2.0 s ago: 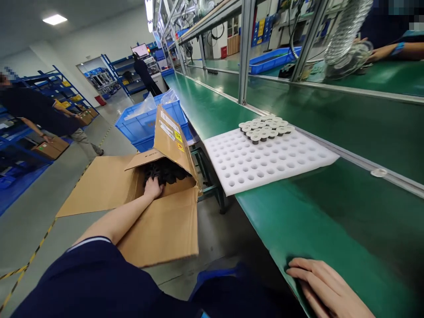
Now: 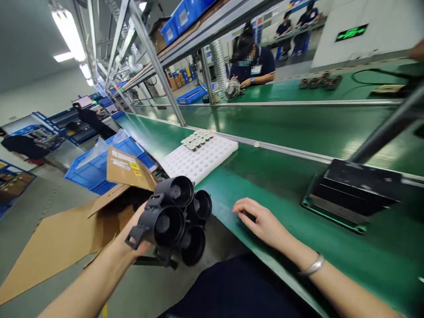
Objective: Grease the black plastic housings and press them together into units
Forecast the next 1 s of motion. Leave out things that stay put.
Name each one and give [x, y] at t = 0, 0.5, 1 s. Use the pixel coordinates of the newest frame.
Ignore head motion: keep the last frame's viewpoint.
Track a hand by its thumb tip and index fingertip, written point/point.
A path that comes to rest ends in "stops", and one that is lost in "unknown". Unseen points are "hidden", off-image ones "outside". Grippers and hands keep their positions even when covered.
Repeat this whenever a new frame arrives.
bunch of black plastic housings: [170, 216] [257, 229] [262, 204]
right hand: [240, 212]/[235, 215] [301, 246]/[271, 227] [275, 209]/[263, 209]

